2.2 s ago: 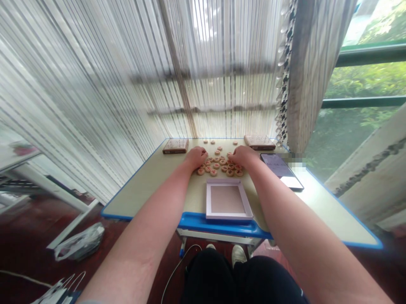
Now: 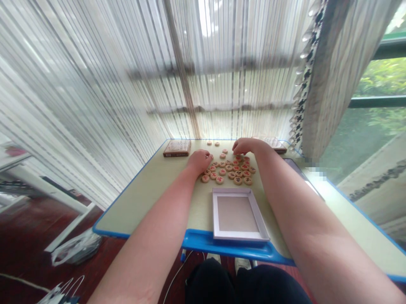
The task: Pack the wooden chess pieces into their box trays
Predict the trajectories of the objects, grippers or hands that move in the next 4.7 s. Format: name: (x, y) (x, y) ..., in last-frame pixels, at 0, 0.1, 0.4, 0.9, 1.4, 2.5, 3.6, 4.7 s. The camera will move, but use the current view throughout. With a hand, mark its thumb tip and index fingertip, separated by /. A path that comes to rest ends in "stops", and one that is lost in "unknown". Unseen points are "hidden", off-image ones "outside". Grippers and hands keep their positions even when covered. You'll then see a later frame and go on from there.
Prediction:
round wooden chess piece: (209, 144) (209, 144) (209, 144) (209, 144) hidden (210, 157) hidden hidden
left hand: (211, 156)/(209, 158) (211, 156)/(209, 158) (212, 156)/(210, 158) (211, 156)/(209, 158) (196, 155)/(197, 148) (192, 154)/(195, 150) (193, 153)/(198, 149) (214, 164)/(215, 166)
right hand: (235, 154)/(233, 152) (238, 155)/(237, 152) (226, 156)/(228, 156) (225, 159)/(222, 154) unknown

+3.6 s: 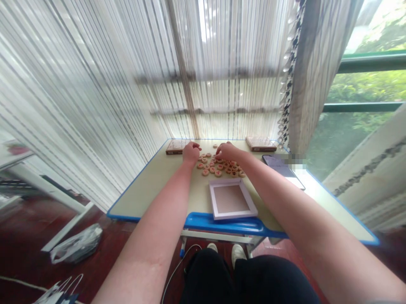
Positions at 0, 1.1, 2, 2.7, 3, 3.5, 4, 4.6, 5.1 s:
white shallow box tray: (231, 199) (231, 199) (224, 200) (226, 202) (227, 201) (227, 200) (227, 200) (220, 195) (223, 193)
left hand: (195, 151)/(199, 147) (214, 159)/(215, 161) (220, 185)/(222, 181) (222, 185)/(225, 182) (223, 184)/(225, 181) (227, 173)/(225, 173) (223, 182)/(222, 178) (219, 180)/(220, 177) (218, 179)/(218, 177)
right hand: (217, 158)/(218, 156) (238, 169)/(237, 164) (232, 190)/(227, 185) (236, 192)/(232, 190) (237, 187)/(233, 186) (235, 184)/(233, 183) (239, 177)/(236, 174) (238, 178)/(237, 174) (242, 179)/(238, 174)

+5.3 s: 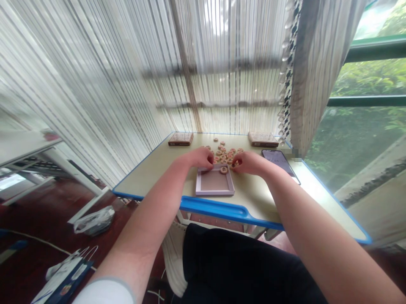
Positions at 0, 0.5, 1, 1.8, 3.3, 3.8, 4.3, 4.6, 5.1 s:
round wooden chess piece: (224, 170) (221, 179) (221, 180) (221, 180) (224, 176) stops
left hand: (211, 168)/(211, 167) (212, 168)/(211, 167) (211, 168)/(211, 167) (211, 168)/(211, 167) (211, 158)/(210, 158) unknown
right hand: (234, 168)/(233, 165) (221, 183)/(222, 180) (224, 170)/(223, 169) (224, 171)/(223, 168) (226, 175)/(224, 172) (228, 160)/(224, 157) (230, 155)/(227, 153) (229, 153)/(226, 148) (226, 157)/(222, 150)

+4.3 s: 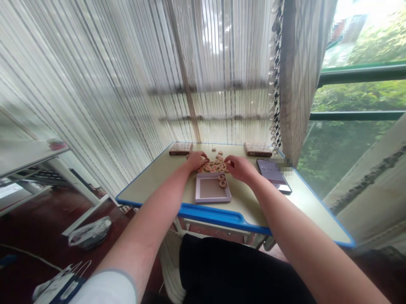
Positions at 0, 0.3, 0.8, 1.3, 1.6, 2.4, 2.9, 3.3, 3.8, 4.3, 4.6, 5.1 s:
round wooden chess piece: hidden hidden (223, 162) (225, 168) (221, 176) stops
left hand: (208, 160)/(206, 159) (214, 159)/(215, 156) (220, 164)/(220, 155) (216, 163)/(219, 159) (216, 166)/(218, 166) (212, 172)/(220, 170) (218, 180)/(221, 174) (219, 180)/(221, 174) (219, 180)/(221, 174) (212, 166)/(217, 164) (212, 164)/(213, 163) (211, 161)/(213, 160)
right hand: (227, 164)/(225, 162) (225, 163)/(223, 158) (223, 166)/(220, 159) (223, 170)/(222, 167) (222, 177)/(221, 174) (222, 178)/(222, 175) (222, 178)/(222, 175) (222, 178)/(222, 174) (223, 177)/(223, 175) (224, 171)/(224, 167) (225, 170)/(225, 167) (224, 166)/(227, 168)

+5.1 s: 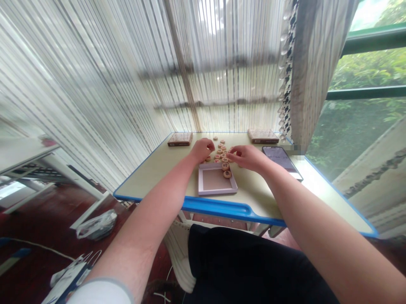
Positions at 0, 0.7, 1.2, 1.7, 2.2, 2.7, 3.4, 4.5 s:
round wooden chess piece: (227, 156) (225, 151) (225, 148) (227, 146) (226, 150) (227, 173) stops
left hand: (213, 150)/(215, 150) (225, 151)/(224, 141) (224, 146)/(223, 139) (224, 147)/(224, 148) (226, 150)/(223, 153) (222, 155)/(218, 156) (227, 176)/(228, 174) (228, 165)/(224, 167)
right hand: (227, 155)/(230, 157) (227, 153)/(225, 149) (226, 151)/(226, 145) (227, 151)/(229, 145) (226, 155)/(227, 151) (231, 172)/(231, 168) (236, 161)/(236, 158) (235, 161)/(237, 157)

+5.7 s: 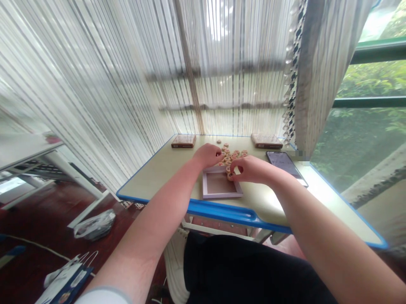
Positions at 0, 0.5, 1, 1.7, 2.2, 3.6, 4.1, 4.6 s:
round wooden chess piece: hidden hidden hidden (237, 162) (235, 158) (229, 178) stops
left hand: (223, 156)/(219, 158) (222, 155)/(219, 158) (220, 159)/(218, 160) (218, 168)/(219, 163) stops
right hand: (232, 178)/(232, 173) (231, 177)/(233, 174) (243, 160)/(245, 159) (236, 164)/(237, 161) (236, 161)/(236, 157) (230, 180)/(230, 180) stops

